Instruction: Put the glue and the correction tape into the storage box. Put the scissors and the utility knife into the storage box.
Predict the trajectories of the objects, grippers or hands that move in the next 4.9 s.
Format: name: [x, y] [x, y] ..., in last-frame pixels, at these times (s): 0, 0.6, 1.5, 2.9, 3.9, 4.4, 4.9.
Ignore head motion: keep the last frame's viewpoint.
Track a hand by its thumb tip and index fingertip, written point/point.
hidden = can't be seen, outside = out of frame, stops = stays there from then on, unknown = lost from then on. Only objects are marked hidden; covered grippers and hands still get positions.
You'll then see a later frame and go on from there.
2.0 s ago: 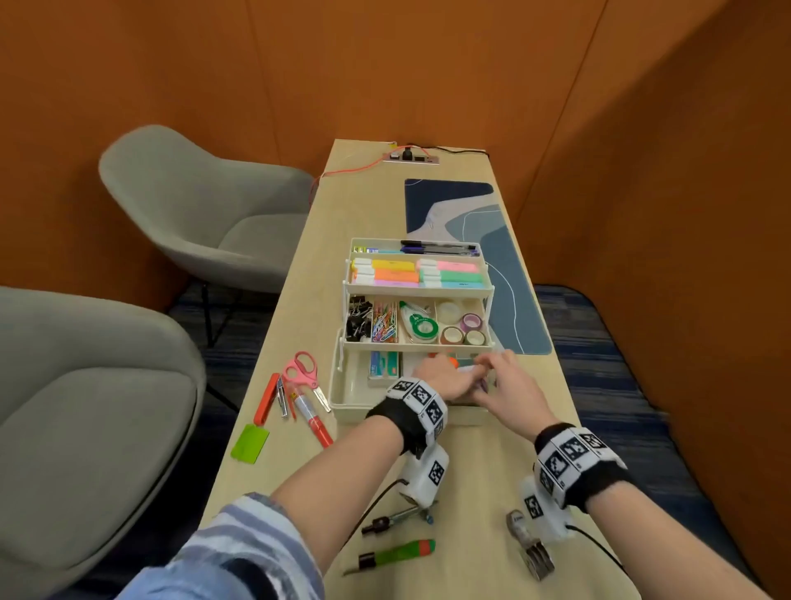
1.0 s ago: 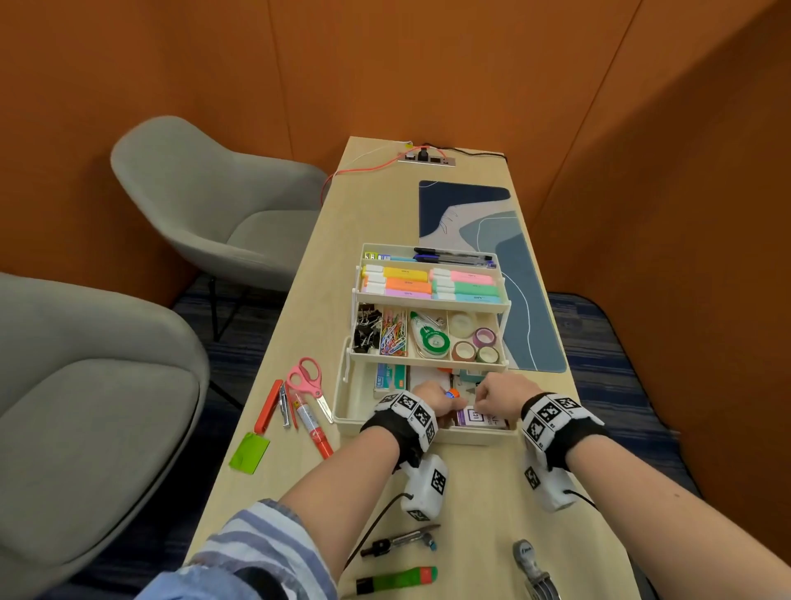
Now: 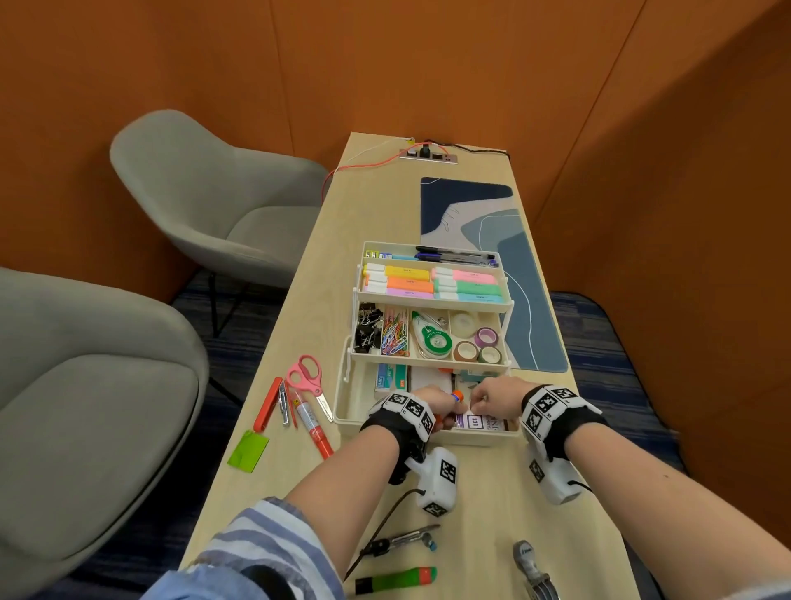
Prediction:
glue stick with orange cap: [456, 396] [456, 391] [400, 383] [429, 432] stops
gray metal date stamp: [534, 573] [534, 573] [534, 573] [461, 388] [479, 405] stops
green utility knife: [393, 580] [393, 580] [393, 580] [393, 580] [384, 589] [394, 530] [418, 485]
black and silver drawing compass: [400, 541] [400, 541] [400, 541] [400, 541] [395, 538] [393, 544] [415, 482]
left hand: [463, 406]/[455, 416] [467, 405]/[458, 405] [390, 388]/[403, 376] [350, 397]/[369, 383] [282, 469]/[299, 464] [259, 471]/[276, 467] [237, 450]/[253, 440]
right hand: [474, 403]/[475, 407] [491, 409]/[483, 406] [430, 420]/[417, 422] [461, 392]/[457, 380] outside/[416, 594] [406, 541]/[407, 523] [418, 498]/[417, 502]

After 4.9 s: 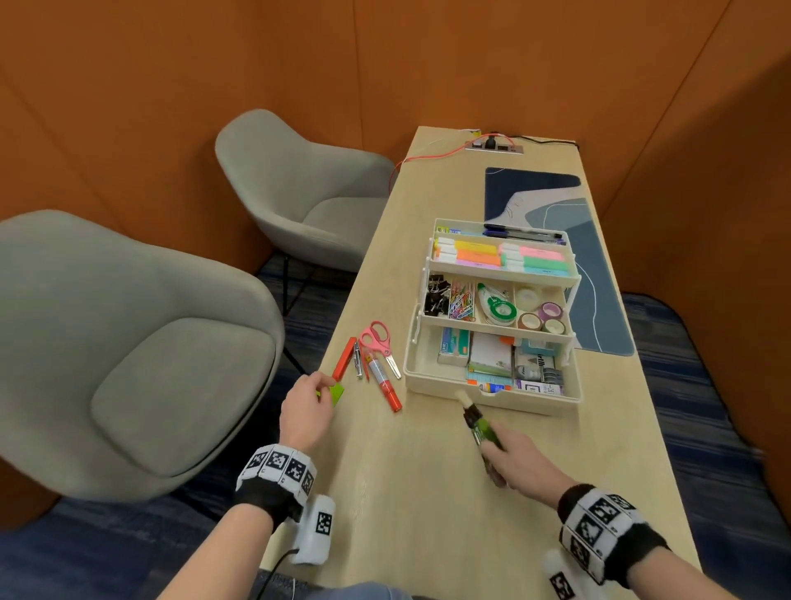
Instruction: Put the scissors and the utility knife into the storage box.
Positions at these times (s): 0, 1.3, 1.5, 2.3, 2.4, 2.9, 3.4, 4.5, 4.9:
green utility knife: [482, 427] [427, 332] [416, 350] stops
black and silver drawing compass: [477, 430] [430, 348] [424, 337] stops
orange box cutter: [344, 359] [350, 344] [352, 344] [413, 350] [422, 350] [432, 346] [429, 348] [435, 330] [435, 330]
small silver metal tool: [358, 361] [358, 361] [361, 359] [424, 358] [436, 357] [443, 345] hidden hidden hidden
glue pen with red cap: [384, 385] [384, 385] [384, 385] [384, 385] [384, 385] [384, 385] [384, 385] [382, 377] [424, 424]
left hand: [322, 387]/[335, 382] [354, 356]/[346, 349] [352, 356]/[348, 348] [411, 360]/[413, 341] [421, 361]/[422, 342] [411, 344]/[416, 339] [372, 360]/[378, 358] [361, 353]/[380, 337] [375, 357]/[371, 342]
right hand: [480, 443]/[479, 446] [427, 350]/[421, 348] [427, 355]/[422, 349] [432, 343]/[431, 340] [441, 346]/[440, 344] [450, 341]/[450, 335] [431, 338]/[434, 344] [403, 439]/[393, 414] [453, 441]/[433, 438]

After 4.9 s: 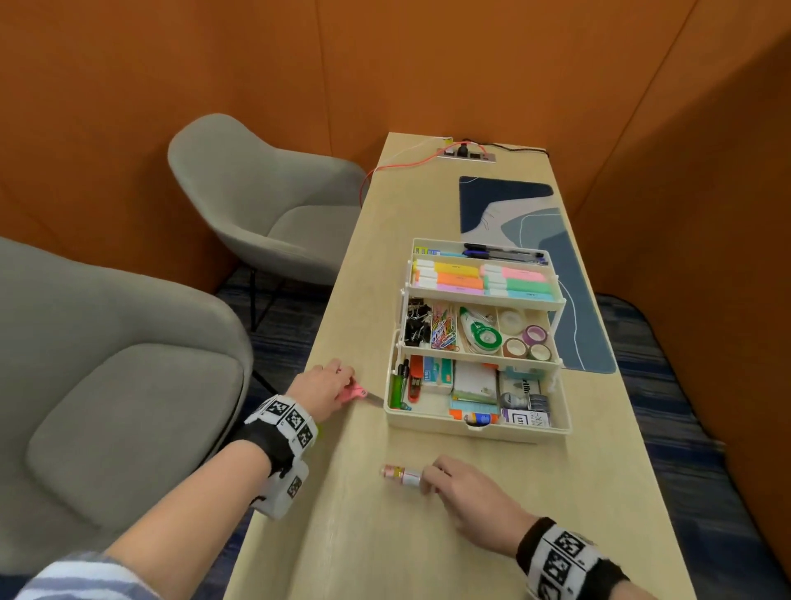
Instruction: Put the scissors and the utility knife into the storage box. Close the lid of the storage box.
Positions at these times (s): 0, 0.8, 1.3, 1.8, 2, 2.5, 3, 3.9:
glue pen with red cap: [412, 478] [446, 404] [472, 406] stops
pink scissors: [355, 392] [315, 409] [439, 391] [448, 403] [443, 406] [435, 405] stops
flat green plastic piece: [304, 439] [304, 439] [304, 439] [304, 439] [304, 439] [311, 439] [450, 406] [479, 374]
left hand: [354, 393]/[349, 375] [311, 430]/[313, 402] [437, 399]/[427, 382] [452, 403]/[429, 395] [431, 392]/[430, 394] [309, 466]/[320, 436] [456, 417]/[456, 389] [463, 386]/[471, 362]
right hand: [444, 490]/[421, 487] [470, 394]/[460, 398] [534, 428]/[515, 412] [534, 444]/[513, 438] [519, 439]/[499, 433] [502, 482]/[481, 475] [533, 468]/[513, 459] [571, 428]/[556, 412]

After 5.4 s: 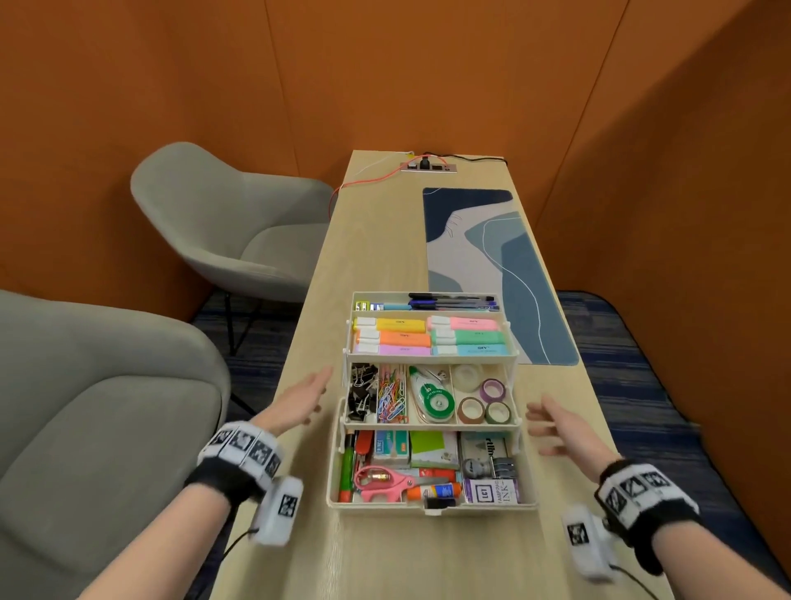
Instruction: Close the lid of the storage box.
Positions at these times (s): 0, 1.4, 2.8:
white tiered storage box with clear lid: [430, 401] [433, 441] [448, 407]
left hand: [332, 364]/[331, 377] [304, 382]/[338, 394] [397, 391]/[367, 396]
right hand: [543, 394]/[526, 405] [562, 386]/[524, 395] [448, 458]/[448, 459]

